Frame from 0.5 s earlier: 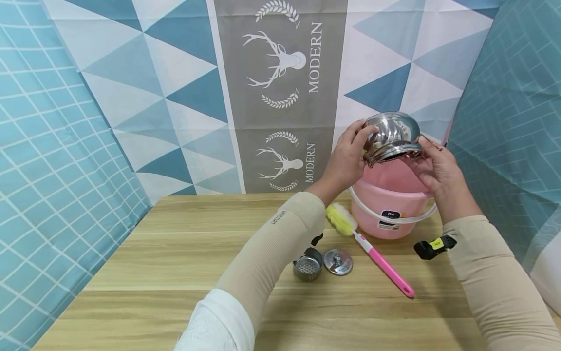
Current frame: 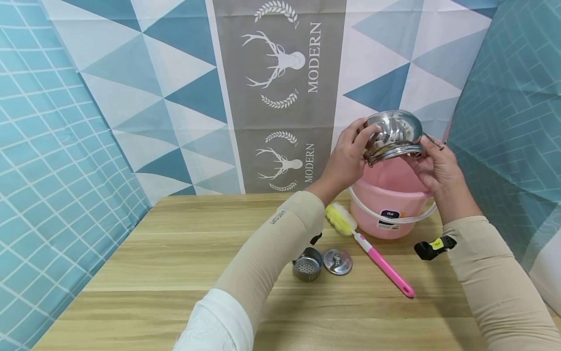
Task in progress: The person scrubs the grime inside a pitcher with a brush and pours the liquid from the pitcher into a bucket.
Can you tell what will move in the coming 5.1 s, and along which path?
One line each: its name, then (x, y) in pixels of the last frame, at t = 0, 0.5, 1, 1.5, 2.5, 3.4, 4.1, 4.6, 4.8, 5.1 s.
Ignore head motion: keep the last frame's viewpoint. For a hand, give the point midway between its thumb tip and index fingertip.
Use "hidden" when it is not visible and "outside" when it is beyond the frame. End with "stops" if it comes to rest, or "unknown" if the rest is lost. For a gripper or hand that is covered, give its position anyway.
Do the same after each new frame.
stainless steel teapot: (394, 136) (395, 134) (399, 136) (402, 136) (401, 140) (388, 140) (378, 146) (371, 149) (367, 152) (363, 154)
left hand: (366, 140) (368, 138) (373, 138) (376, 137) (374, 141) (358, 144) (352, 151) (345, 155) (342, 157) (338, 160)

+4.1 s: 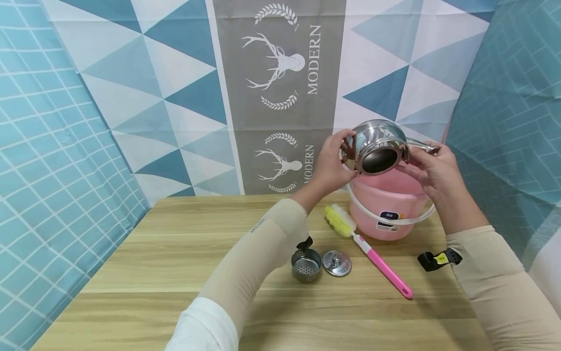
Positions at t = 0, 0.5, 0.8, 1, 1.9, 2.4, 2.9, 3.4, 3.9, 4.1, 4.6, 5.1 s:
stainless steel teapot: (378, 147) (370, 150) (367, 153) (363, 156) (338, 175) (323, 188) (304, 199) (291, 207) (286, 213) (285, 217) (280, 219) (280, 223)
left hand: (352, 152) (345, 156) (342, 159) (338, 161) (314, 181) (300, 194) (283, 202) (271, 211) (266, 217) (266, 218) (261, 217) (260, 220)
right hand: (411, 143) (405, 146) (402, 148) (398, 152) (364, 172) (347, 186) (328, 195) (313, 205) (304, 209) (302, 212) (295, 213) (295, 218)

